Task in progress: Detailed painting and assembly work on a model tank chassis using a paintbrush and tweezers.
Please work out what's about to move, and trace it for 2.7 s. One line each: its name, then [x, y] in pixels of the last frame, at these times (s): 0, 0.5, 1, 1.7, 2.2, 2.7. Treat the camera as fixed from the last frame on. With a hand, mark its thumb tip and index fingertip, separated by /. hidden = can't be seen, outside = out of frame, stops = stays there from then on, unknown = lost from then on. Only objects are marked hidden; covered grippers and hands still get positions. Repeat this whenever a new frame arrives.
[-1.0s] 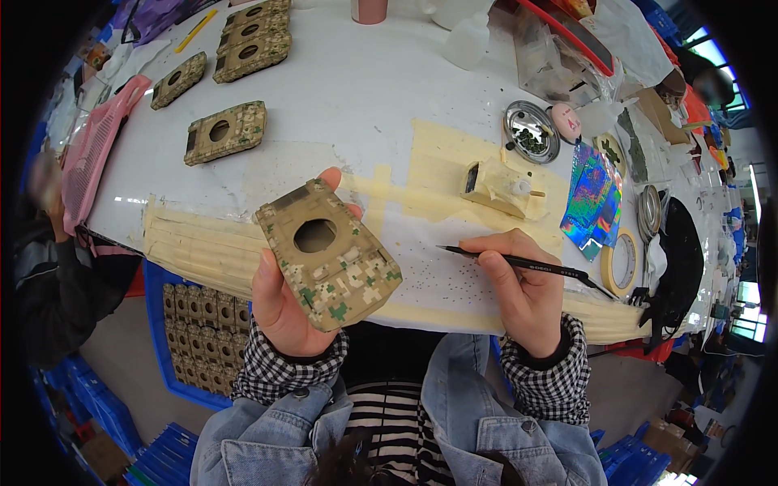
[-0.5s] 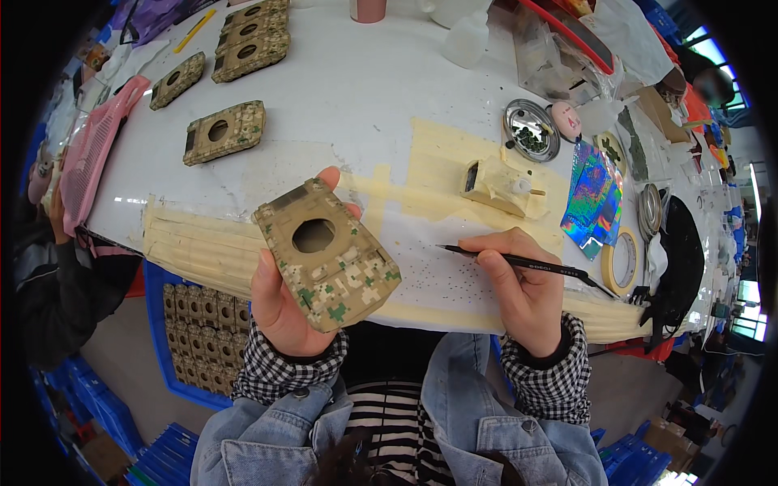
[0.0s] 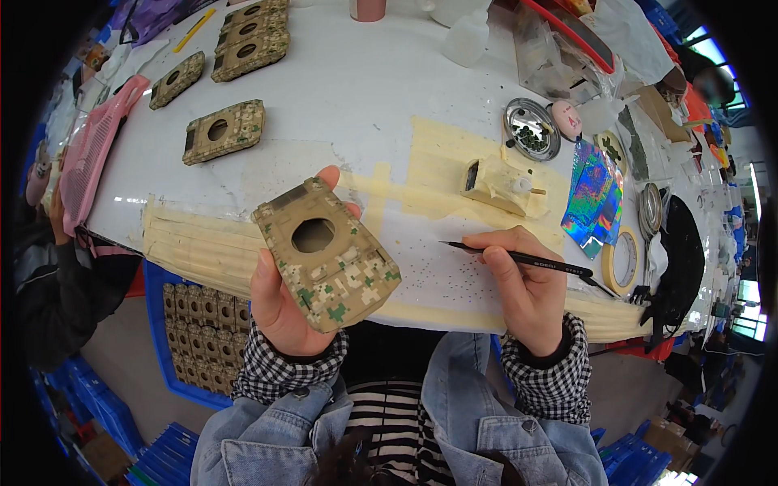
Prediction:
camouflage model tank chassis: [326, 254] [326, 254] [327, 255] [328, 256] [327, 257] [363, 282]
black tweezers: [518, 258] [517, 256] [516, 267] [511, 270] [514, 268] [539, 280]
left hand: [248, 247]/[309, 180] [247, 247]/[309, 180] [246, 248]/[308, 180] [246, 249]/[310, 180] [245, 247]/[310, 180] [291, 270]/[360, 199]
right hand: [484, 251]/[474, 243] [483, 251]/[474, 242] [479, 261]/[474, 248] [474, 266]/[472, 249] [479, 261]/[474, 248] [496, 271]/[498, 246]

